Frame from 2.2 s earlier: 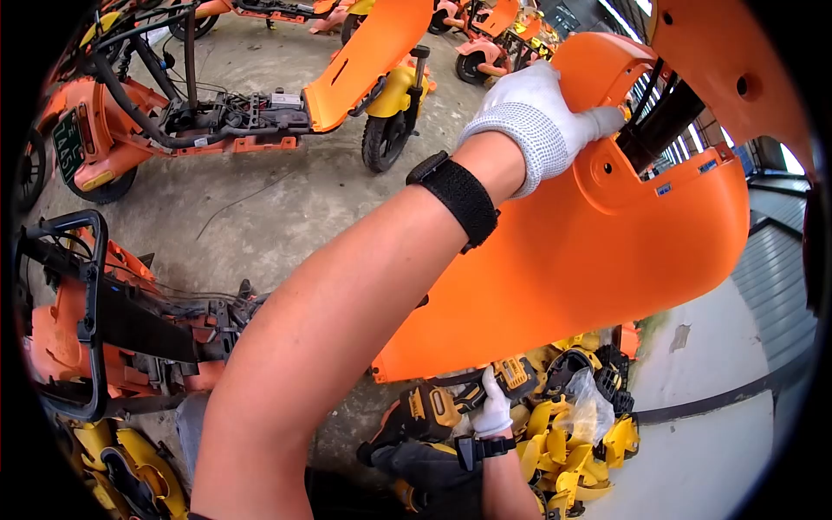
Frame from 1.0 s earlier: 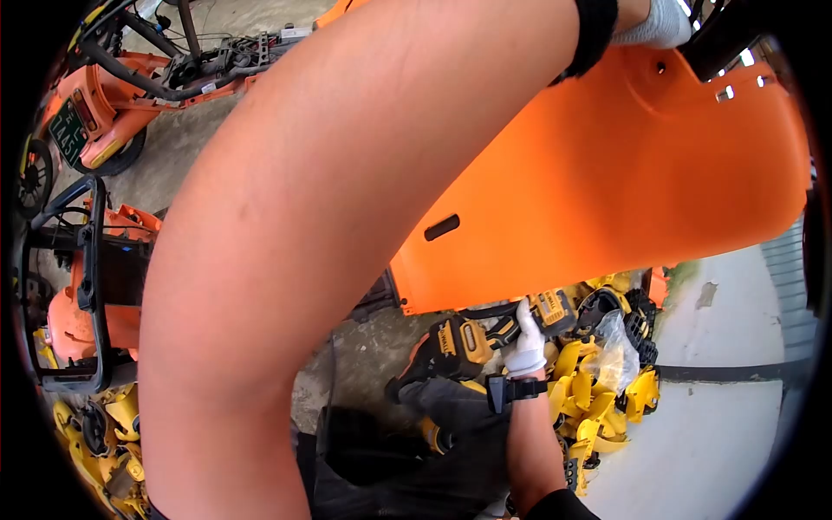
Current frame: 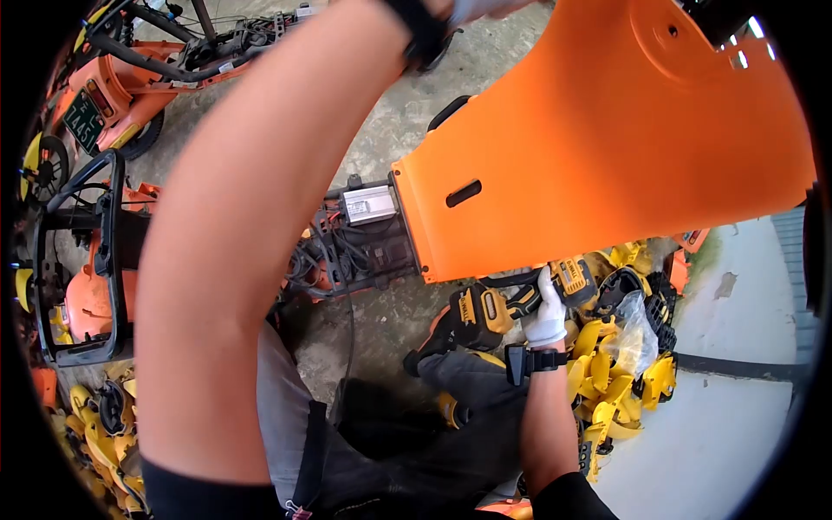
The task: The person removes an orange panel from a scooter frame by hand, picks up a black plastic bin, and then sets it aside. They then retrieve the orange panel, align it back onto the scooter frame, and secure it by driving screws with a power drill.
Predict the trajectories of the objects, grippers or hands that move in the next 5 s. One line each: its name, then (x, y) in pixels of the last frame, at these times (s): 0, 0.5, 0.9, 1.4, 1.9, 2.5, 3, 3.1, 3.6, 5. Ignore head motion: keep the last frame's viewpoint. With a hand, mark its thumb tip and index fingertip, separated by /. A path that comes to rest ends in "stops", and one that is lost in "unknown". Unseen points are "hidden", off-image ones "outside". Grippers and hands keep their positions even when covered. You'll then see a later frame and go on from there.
orange scooter panel: (605, 143) (587, 151) (582, 152) (573, 162) (566, 185) (566, 202) stops
yellow and black power drill: (525, 299) (526, 298) (525, 299) (526, 299) (526, 298) (549, 321) (543, 367) (530, 381) (489, 385) (406, 397)
left hand: outside/(534, 4) (450, 188)/(447, 162) (451, 198)/(442, 170) (439, 234)/(431, 210) (424, 273)/(429, 245) (391, 358)/(401, 358) (430, 432)/(426, 425) (430, 442)/(428, 435) (404, 463)/(406, 457) (354, 429)/(351, 430)
right hand: (548, 266)/(542, 257) (549, 266)/(544, 255) (547, 266)/(541, 256) (547, 268)/(541, 257) (546, 266)/(539, 257) (564, 287)/(565, 287) (554, 343)/(558, 333) (541, 358)/(545, 348) (478, 381)/(489, 360) (392, 407)/(393, 387)

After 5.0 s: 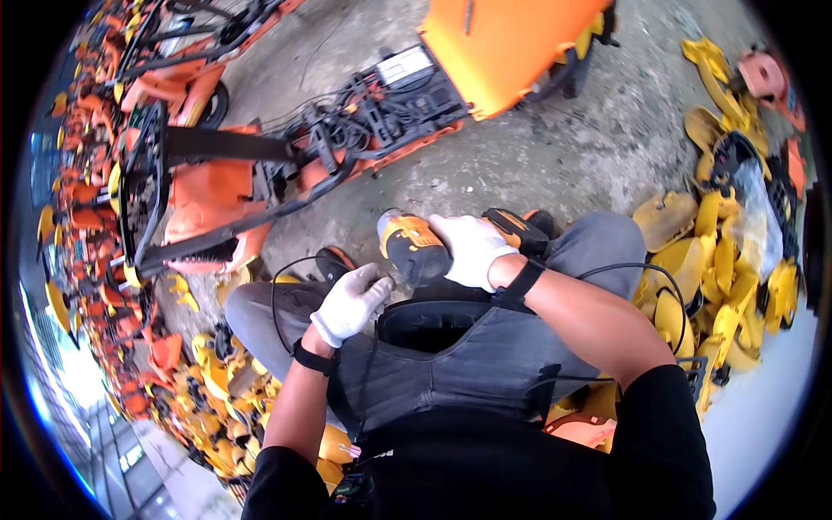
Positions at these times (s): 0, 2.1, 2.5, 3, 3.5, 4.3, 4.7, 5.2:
yellow and black power drill: (449, 243) (465, 139) (338, 156) (77, 305) (67, 281) (106, 229) (97, 256) (107, 283)
black plastic bin: (435, 321) (226, 328) (163, 418) (180, 436) (185, 455) (136, 400) (92, 383) (102, 374)
left hand: (388, 282)/(389, 286) (220, 368)/(232, 368) (165, 446)/(178, 439) (190, 465)/(197, 461) (199, 492)/(204, 486) (134, 429)/(138, 426) (93, 409)/(96, 407) (104, 389)/(106, 387)
right hand: (429, 253)/(434, 231) (448, 165)/(439, 156) (346, 207)/(341, 164) (86, 333)/(90, 312) (72, 297)/(74, 285) (107, 237)/(109, 231) (97, 263)/(100, 256) (108, 295)/(110, 286)

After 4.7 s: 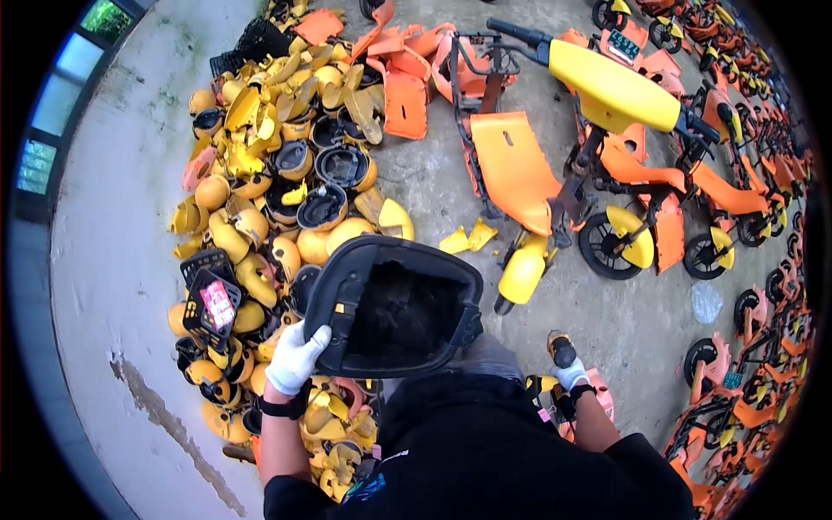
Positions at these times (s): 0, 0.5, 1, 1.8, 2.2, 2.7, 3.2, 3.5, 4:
yellow and black power drill: (562, 354) (528, 324) (488, 296) (430, 282) (434, 278) (440, 301) (454, 301) (457, 299) (440, 291)
black plastic bin: (395, 307) (409, 140) (418, 101) (456, 129) (448, 170) (443, 191) (413, 184) (415, 183) (422, 181)
left hand: (330, 326)/(335, 320) (373, 120)/(375, 126) (402, 75)/(398, 77) (438, 113)/(441, 111) (438, 155)/(442, 153) (427, 163)/(430, 166) (407, 162)/(409, 164) (412, 157)/(414, 160) (417, 157)/(418, 157)
right hand: (550, 366)/(556, 358) (512, 341)/(520, 339) (466, 304)/(470, 308) (412, 282)/(420, 288) (418, 271)/(430, 285) (433, 294)/(433, 299) (453, 297)/(453, 309) (458, 297)/(452, 310) (440, 288)/(435, 299)

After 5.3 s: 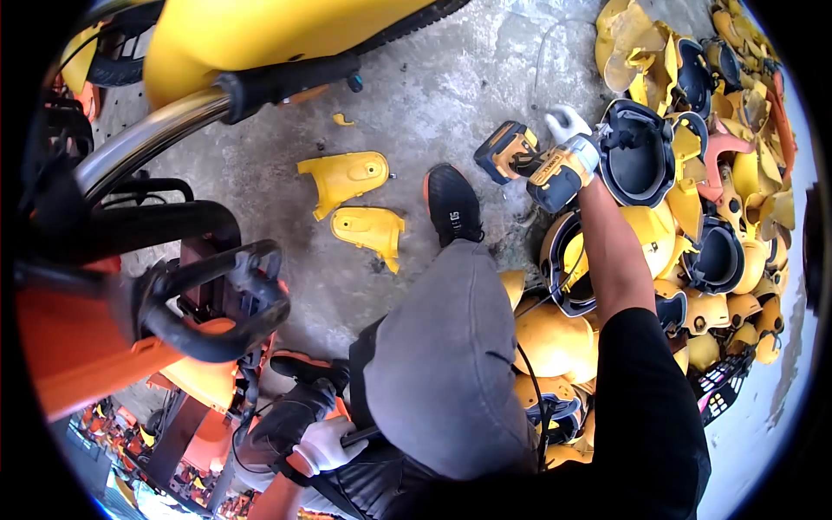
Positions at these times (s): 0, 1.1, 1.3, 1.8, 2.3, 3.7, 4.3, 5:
black plastic bin: (364, 383) (372, 405) (367, 410) stops
orange scooter panel: (117, 357) (117, 357) (117, 357) (117, 357) (117, 357) (143, 347) (123, 356) (85, 372)
left hand: (364, 440)/(351, 433) (365, 443)/(348, 433) (359, 446)/(340, 429) (217, 484)/(279, 462) (222, 438)/(259, 428) (210, 382)/(215, 382) (214, 389)/(216, 390) (227, 375)/(235, 368)
right hand: (546, 115)/(550, 108) (544, 245)/(544, 238) (544, 281)/(544, 274) outside (233, 448)/(229, 410) (144, 422)/(123, 369) (162, 465)/(132, 414) outside/(148, 512)

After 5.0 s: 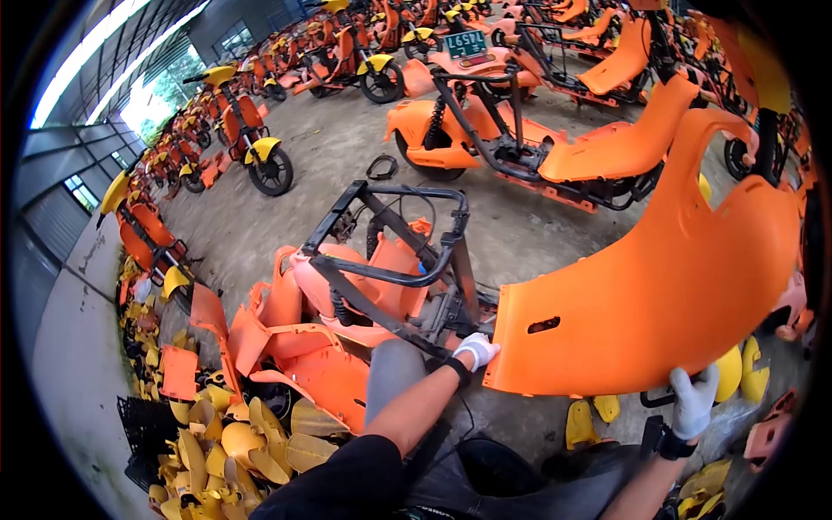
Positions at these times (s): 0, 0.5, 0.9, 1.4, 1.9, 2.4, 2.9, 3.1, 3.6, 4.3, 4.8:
orange scooter panel: (657, 292) (681, 331) (708, 341) (715, 338) (711, 320) (725, 293) (703, 305) (701, 317) (695, 331) (723, 302) (724, 309)
left hand: (499, 342)/(485, 342) (511, 354)/(498, 355) (549, 391)/(531, 404) (550, 399)/(541, 411) (550, 416)/(540, 426) (564, 344)/(566, 347) (574, 332)/(574, 333) (578, 334)/(575, 341) (577, 348)/(566, 353) (601, 359)/(599, 360) (607, 362)/(600, 362)
right hand: (677, 367)/(686, 351) (727, 409)/(740, 377) (732, 426)/(749, 404) (738, 407)/(752, 370) (768, 351)/(772, 314) (767, 319)/(774, 306) (684, 367)/(696, 345) (655, 370)/(661, 356) (635, 371)/(647, 358) (674, 364)/(683, 355) (680, 364)/(698, 355)

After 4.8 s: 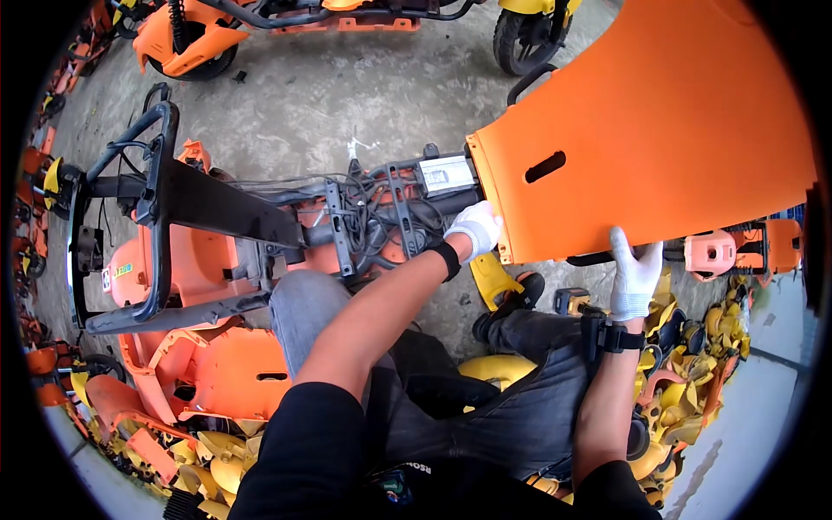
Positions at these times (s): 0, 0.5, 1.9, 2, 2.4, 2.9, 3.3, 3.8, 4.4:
orange scooter panel: (650, 136) (643, 140) (626, 162) (624, 167) (629, 161) (607, 101) (633, 82) (646, 80) (652, 89)
left hand: (499, 216)/(489, 216) (500, 208)/(488, 206) (491, 172)/(480, 175) (489, 171)/(479, 174) (499, 194)/(478, 185) (494, 218)/(477, 199) (499, 218)/(479, 195) (497, 203)/(483, 195) (480, 176)/(472, 172)
right hand: (618, 225)/(639, 208) (635, 231)/(655, 222) (620, 229)/(631, 222) (619, 227)/(631, 220) (616, 220)/(627, 216) (617, 226)/(652, 211) (665, 220)/(689, 207) (698, 200)/(709, 193) (696, 205)/(704, 192)

